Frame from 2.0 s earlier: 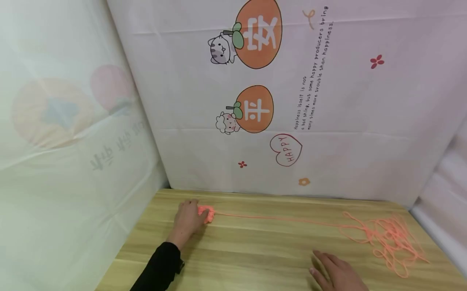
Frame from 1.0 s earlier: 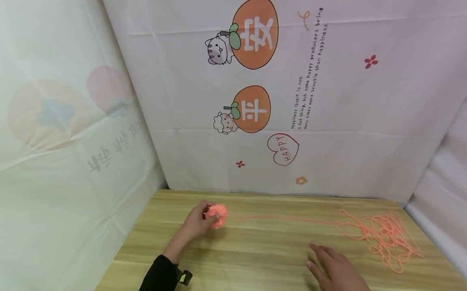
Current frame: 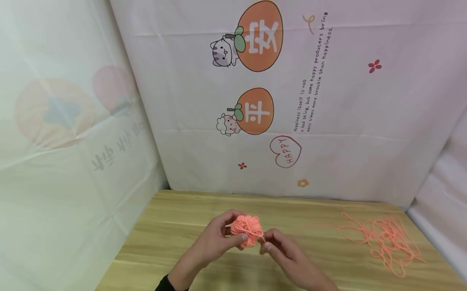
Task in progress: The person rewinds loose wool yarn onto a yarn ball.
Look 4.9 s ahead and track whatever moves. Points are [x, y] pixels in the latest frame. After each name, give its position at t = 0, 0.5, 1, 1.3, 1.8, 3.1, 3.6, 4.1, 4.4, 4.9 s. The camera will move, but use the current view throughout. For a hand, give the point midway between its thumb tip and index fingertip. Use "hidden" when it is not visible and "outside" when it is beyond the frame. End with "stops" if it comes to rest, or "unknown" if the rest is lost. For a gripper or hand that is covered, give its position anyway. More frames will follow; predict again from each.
coral yarn ball: [247, 230] [254, 235] [259, 258] [257, 267] [255, 267] [259, 235] [263, 264] [257, 272] [255, 272] [252, 265]
left hand: [252, 227] [255, 228] [260, 246] [260, 252] [259, 262] [262, 233] [263, 251] [258, 262] [257, 263] [252, 255]
right hand: [267, 243] [269, 250] [268, 246] [268, 240] [266, 244] [268, 272] [264, 255] [271, 243] stops

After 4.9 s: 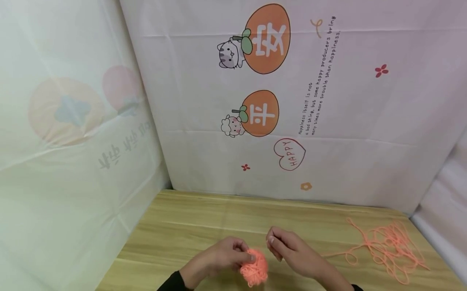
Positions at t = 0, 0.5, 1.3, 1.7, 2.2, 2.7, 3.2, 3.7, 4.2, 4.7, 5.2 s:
coral yarn ball: [255, 268] [249, 251] [254, 230] [260, 235] [270, 262] [266, 279] [261, 280] [258, 274] [255, 256] [255, 248] [262, 262]
left hand: [255, 257] [251, 243] [252, 223] [259, 227] [269, 249] [268, 267] [265, 269] [262, 264] [258, 249] [256, 240] [265, 249]
right hand: [275, 244] [277, 255] [271, 275] [268, 272] [267, 261] [273, 253] [273, 252] [274, 263] [275, 274] [275, 279] [265, 265]

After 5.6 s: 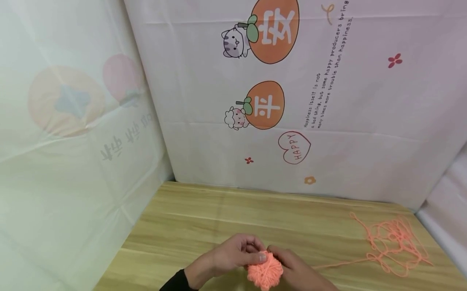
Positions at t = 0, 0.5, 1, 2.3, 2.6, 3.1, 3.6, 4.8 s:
coral yarn ball: [265, 271] [261, 274] [258, 272] [257, 239] [260, 236] [264, 255] [267, 276] [261, 264]
loose tangle of coral yarn: [393, 242] [391, 241] [388, 242] [389, 241] [389, 242] [386, 237] [385, 238] [380, 239]
left hand: [269, 256] [267, 262] [263, 262] [256, 232] [259, 231] [267, 242] [269, 262] [267, 254]

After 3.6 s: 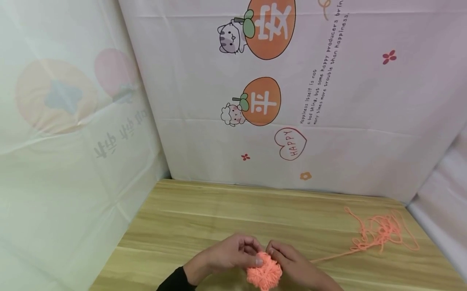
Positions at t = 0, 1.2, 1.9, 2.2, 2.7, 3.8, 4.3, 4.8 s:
coral yarn ball: [264, 271] [258, 260] [256, 235] [260, 241] [264, 262] [258, 263] [256, 241] [256, 233]
loose tangle of coral yarn: [379, 232] [374, 233] [361, 233] [356, 235] [352, 237] [344, 244] [338, 246] [334, 247]
left hand: [266, 257] [264, 249] [255, 227] [259, 232] [264, 249] [265, 253] [258, 234] [255, 227]

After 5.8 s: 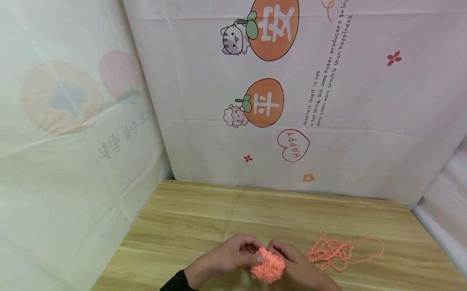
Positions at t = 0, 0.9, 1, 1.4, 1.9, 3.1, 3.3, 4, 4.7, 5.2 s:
coral yarn ball: [268, 265] [260, 264] [259, 259] [260, 245] [259, 233] [263, 275] [259, 275] [257, 254] [260, 231] [266, 240]
left hand: [268, 256] [264, 258] [263, 254] [260, 242] [258, 230] [264, 266] [261, 267] [258, 247] [257, 229] [261, 237]

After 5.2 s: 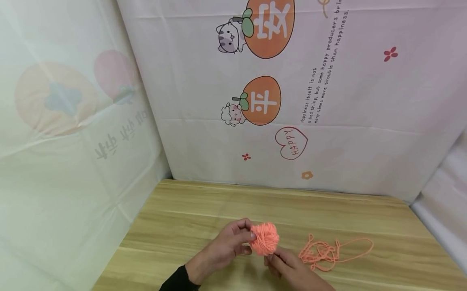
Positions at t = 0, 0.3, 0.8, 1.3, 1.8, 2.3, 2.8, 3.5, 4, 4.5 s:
coral yarn ball: [264, 238] [268, 262] [266, 276] [264, 271] [259, 248] [259, 230] [265, 238] [265, 266] [262, 261] [262, 251]
left hand: [259, 235] [267, 251] [266, 268] [265, 265] [261, 245] [260, 231] [267, 237] [266, 260] [263, 257] [263, 247]
right hand: [272, 259] [273, 255] [277, 253] [277, 254] [277, 255] [272, 261] [273, 254] [279, 250] [282, 248] [278, 249]

